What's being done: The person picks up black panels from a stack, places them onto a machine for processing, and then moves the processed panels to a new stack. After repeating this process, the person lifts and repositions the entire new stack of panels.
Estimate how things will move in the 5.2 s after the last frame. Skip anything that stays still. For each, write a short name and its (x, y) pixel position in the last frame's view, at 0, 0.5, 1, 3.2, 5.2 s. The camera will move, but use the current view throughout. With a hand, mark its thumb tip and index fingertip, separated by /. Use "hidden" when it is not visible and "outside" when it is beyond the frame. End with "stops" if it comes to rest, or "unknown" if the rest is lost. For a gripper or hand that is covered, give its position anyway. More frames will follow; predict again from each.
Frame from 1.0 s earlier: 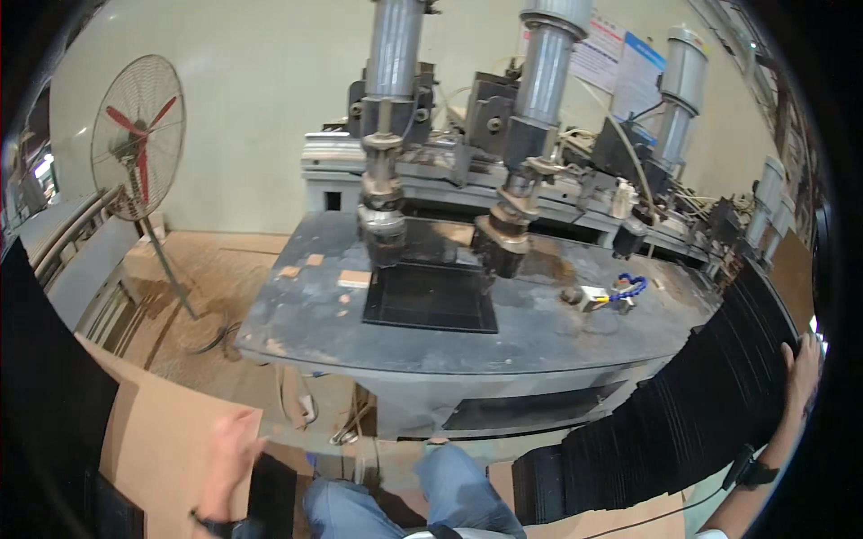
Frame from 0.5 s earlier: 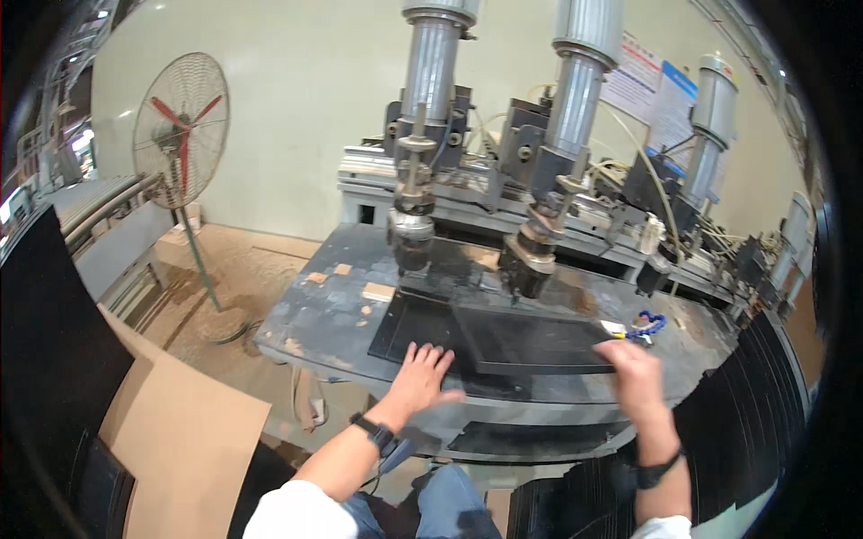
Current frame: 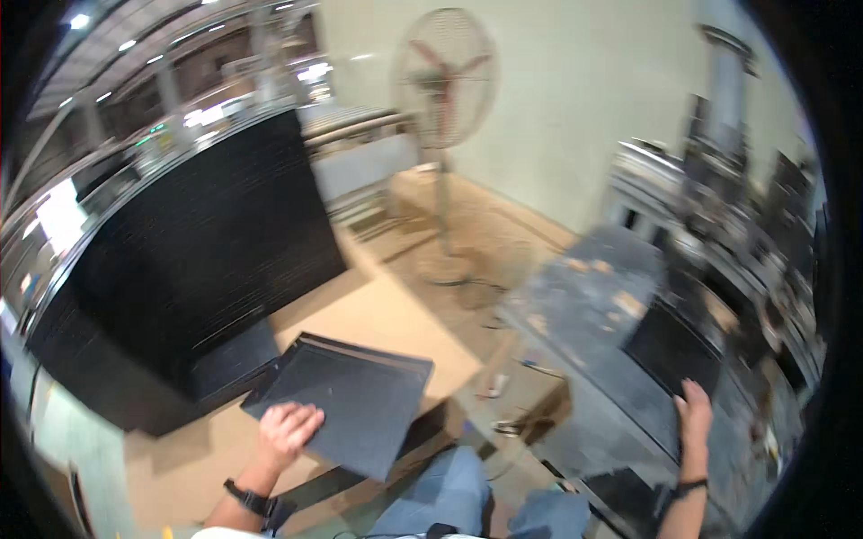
black rectangular panel: (345, 402) (234, 357) (275, 360) hidden hidden
left hand: (311, 431)/(322, 417) (239, 389)/(227, 362) (471, 386)/(482, 369) (497, 368)/(518, 343) (503, 398)/(523, 375)
right hand: (679, 405)/(688, 385) (733, 406)/(745, 377) unknown

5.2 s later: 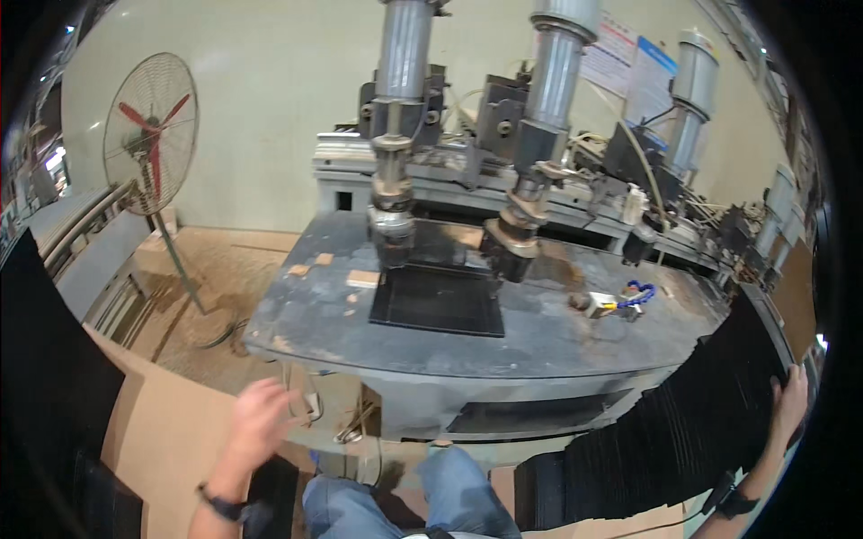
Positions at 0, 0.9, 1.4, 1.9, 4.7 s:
black rectangular panel: (437, 299) (232, 486) hidden (102, 501) hidden
left hand: (295, 424)/(294, 397) (227, 525)/(231, 509) (127, 538)/(95, 515) (153, 468)/(129, 436) (299, 477)/(320, 464)
right hand: (785, 395)/(793, 372) (474, 337)/(474, 314) (512, 310)/(503, 284) (779, 378)/(785, 380) (484, 350)/(488, 326)

